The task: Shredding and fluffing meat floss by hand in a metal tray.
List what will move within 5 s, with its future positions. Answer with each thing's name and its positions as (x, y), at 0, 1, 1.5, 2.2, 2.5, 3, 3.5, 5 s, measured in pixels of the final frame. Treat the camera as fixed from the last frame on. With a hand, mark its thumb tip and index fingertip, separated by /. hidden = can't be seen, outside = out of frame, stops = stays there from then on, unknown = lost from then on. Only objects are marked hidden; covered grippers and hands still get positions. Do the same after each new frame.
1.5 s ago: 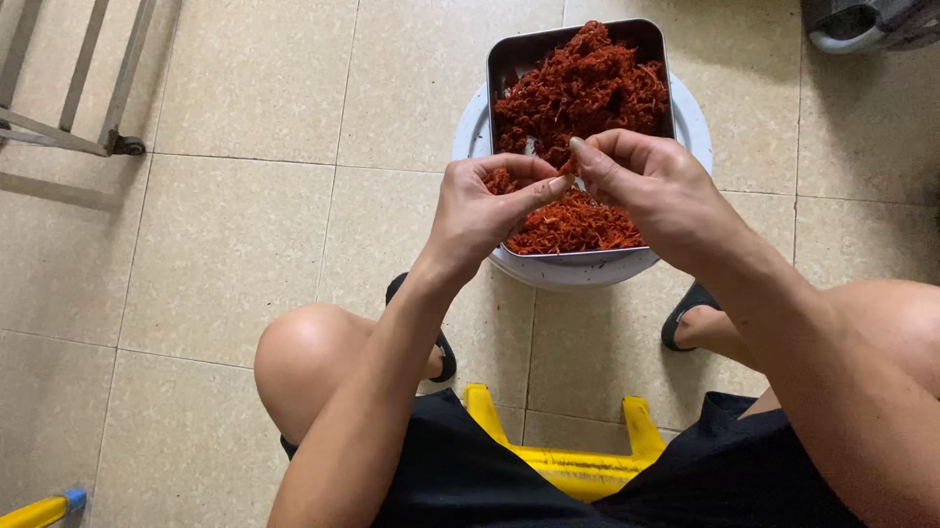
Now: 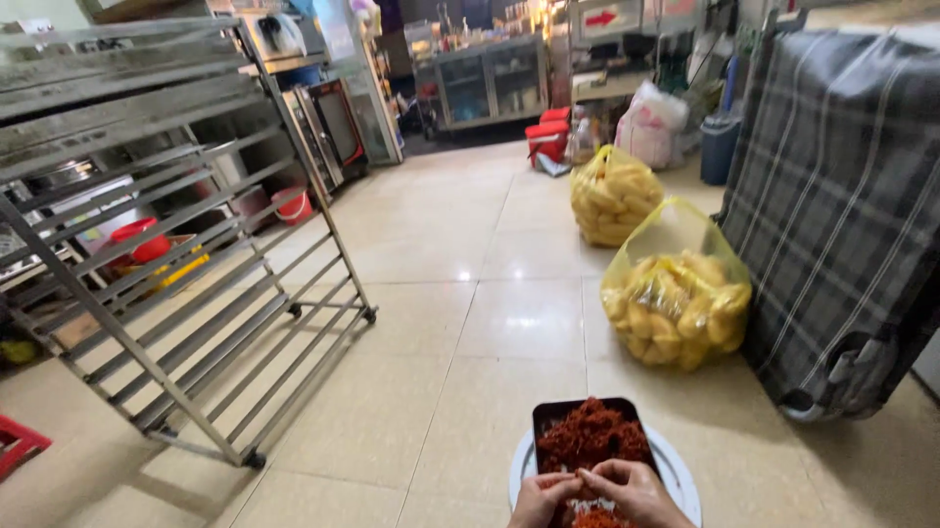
small clump of red meat floss: (574, 480) (573, 393) (566, 392) (581, 363) (580, 363) (576, 363) stops
left hand: (576, 478)/(584, 481) (561, 387)/(567, 388) (566, 392)/(572, 395) (575, 369)/(581, 366) (579, 369)/(584, 367) (574, 369)/(577, 362) stops
right hand: (586, 470)/(586, 478) (592, 387)/(588, 395) (578, 392)/(576, 397) (596, 360)/(590, 370) (592, 361)/(589, 363) (587, 368)/(586, 374) (585, 369)/(585, 368) (583, 369)/(582, 367)

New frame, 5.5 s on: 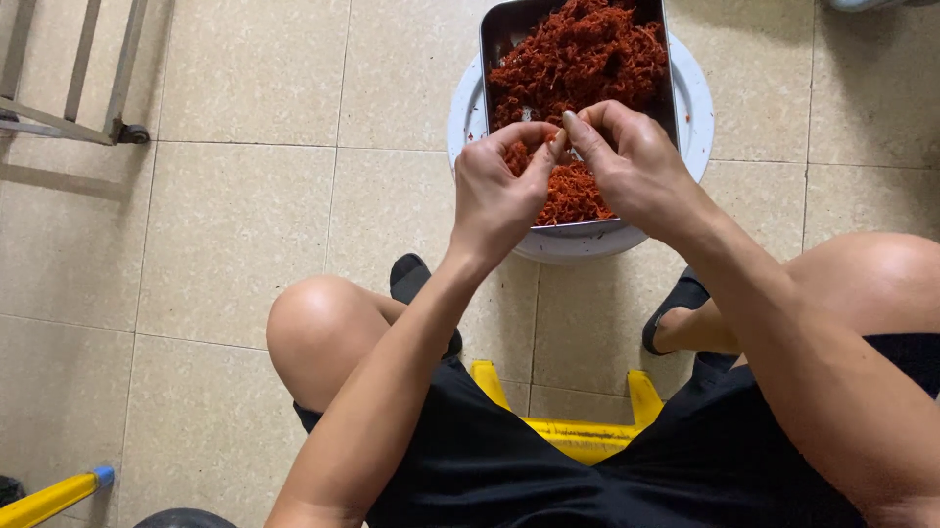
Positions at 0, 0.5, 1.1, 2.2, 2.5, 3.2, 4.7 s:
small clump of red meat floss: (561, 133) (554, 124) (559, 137) (566, 126) (567, 136) (549, 129) (541, 126)
left hand: (562, 140)/(564, 132) (545, 124)/(550, 118) (552, 141)/(559, 137) (553, 136)/(560, 128) (560, 144)/(566, 136) (542, 133)/(548, 123) (537, 130)/(540, 123)
right hand: (572, 128)/(567, 144) (599, 113)/(582, 123) (570, 129)/(569, 134) (584, 114)/(584, 129) (578, 120)/(574, 139) (572, 133)/(572, 143) (604, 104)/(598, 105)

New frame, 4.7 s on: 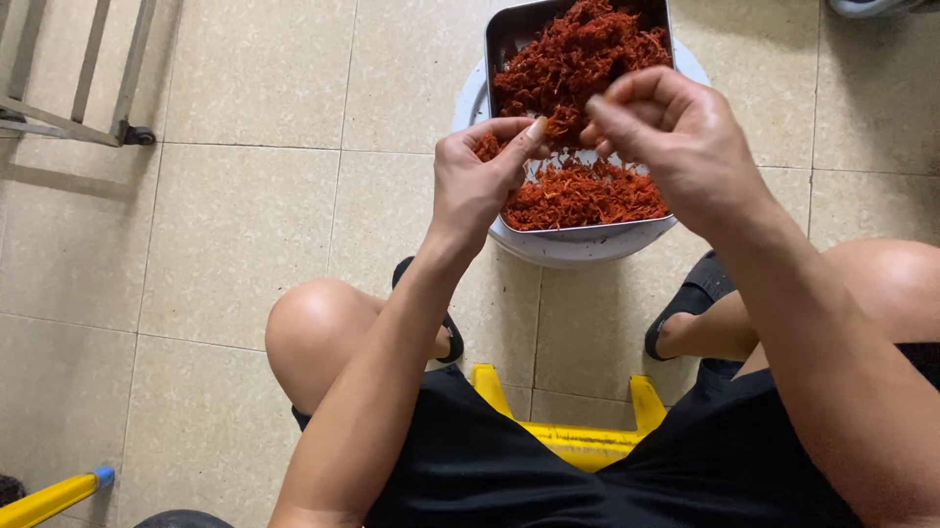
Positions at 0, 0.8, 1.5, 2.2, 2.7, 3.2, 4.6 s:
small clump of red meat floss: (540, 128) (555, 125) (524, 171) (568, 135) (550, 134) (551, 139) (565, 130)
left hand: (536, 131)/(539, 124) (541, 135)/(553, 135) (510, 104)/(572, 140) (549, 146)/(559, 130) (539, 141)/(547, 131) (539, 141)/(551, 134) (545, 137)/(563, 135)
right hand: (603, 106)/(597, 106) (575, 130)/(566, 121) (539, 173)/(541, 159) (589, 118)/(583, 133) (595, 116)/(592, 124) (597, 115)/(588, 108) (575, 125)/(568, 127)

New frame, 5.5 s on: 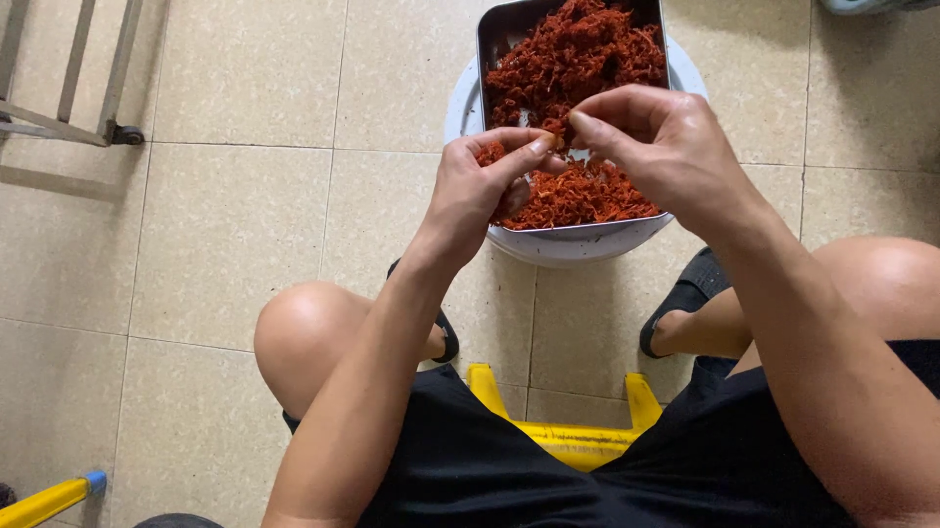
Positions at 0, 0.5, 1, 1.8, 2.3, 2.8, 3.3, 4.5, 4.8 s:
small clump of red meat floss: (560, 136) (562, 137) (564, 135) (557, 139) (556, 135) (557, 135) (553, 134) (561, 157) (521, 183)
left hand: (542, 144)/(553, 138) (546, 150)/(556, 146) (547, 151)/(556, 144) (546, 149)/(557, 142) (548, 149)/(558, 140) (540, 138)/(545, 131) (539, 143)/(549, 136) (556, 156)/(553, 169) (519, 118)/(558, 133)
right hand: (586, 119)/(578, 121) (583, 122)/(576, 120) (594, 112)/(585, 121) (567, 131)/(563, 138) (564, 130)/(559, 134) (583, 118)/(569, 130) (565, 128)/(560, 131) (581, 162)/(603, 152) (559, 161)/(561, 152)

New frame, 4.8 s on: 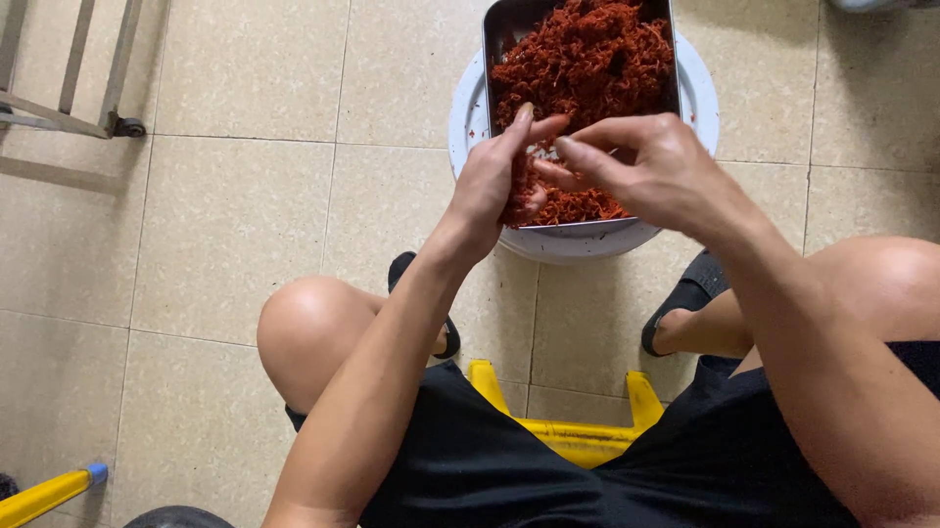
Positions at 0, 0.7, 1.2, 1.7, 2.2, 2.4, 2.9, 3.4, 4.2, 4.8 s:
small clump of red meat floss: (526, 176) (569, 137) (569, 165) (575, 129) (557, 133) (559, 129) (569, 131) (571, 128) (559, 133) (544, 144)
left hand: (525, 110)/(564, 125) (561, 148)/(569, 135) (564, 170)/(568, 160) (560, 149)/(569, 140) (546, 136)/(552, 131) (547, 136)/(557, 129) (556, 143)/(567, 132) (559, 140)/(565, 126) (552, 140)/(560, 133) (539, 156)/(557, 123)
right hand: (565, 153)/(567, 144) (607, 105)/(604, 117) (606, 102)/(602, 108) (583, 118)/(580, 127) (612, 101)/(609, 106) (593, 124)/(592, 104) (576, 125)/(572, 137) (575, 127)/(563, 142) (581, 132)/(574, 123) (566, 141)/(561, 136)

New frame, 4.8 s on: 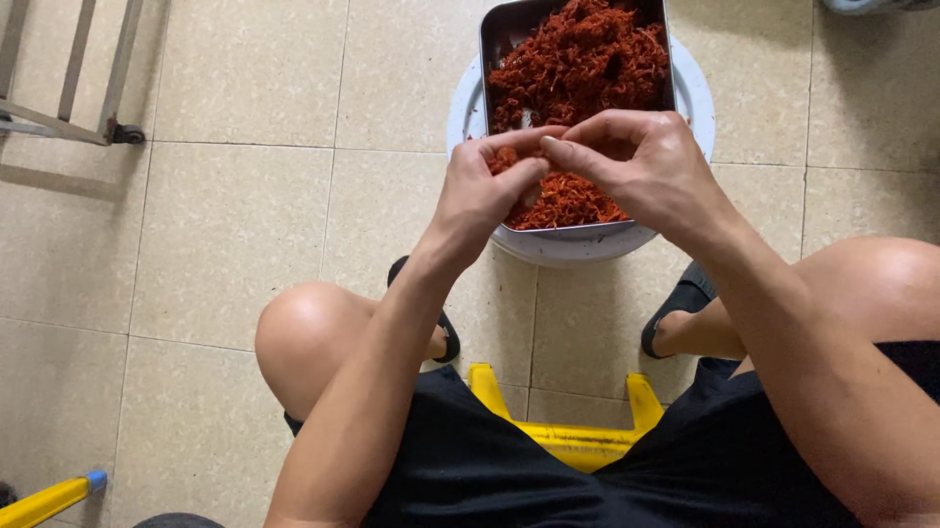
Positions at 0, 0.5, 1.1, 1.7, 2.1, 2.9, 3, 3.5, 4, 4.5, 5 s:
small clump of red meat floss: (540, 151) (561, 139) (560, 135) (563, 133) (562, 133) (558, 131) (557, 133) (551, 132) (555, 133) (556, 128) (563, 140)
left hand: (536, 163)/(553, 131) (555, 156)/(561, 140) (522, 136)/(557, 139) (545, 144)/(555, 134) (543, 145)/(551, 133) (550, 146)/(557, 129) (550, 146)/(557, 129) (548, 141)/(550, 126) (552, 145)/(553, 131) (542, 138)/(547, 130) (555, 146)/(559, 138)
right hand: (562, 148)/(557, 143) (576, 128)/(572, 131) (576, 126)/(568, 122) (582, 115)/(575, 129) (575, 125)/(577, 128) (567, 133)/(567, 134) (567, 133)/(570, 135) (588, 124)/(578, 143) (567, 135)/(569, 144) (582, 133)/(583, 142) (572, 134)/(569, 145)

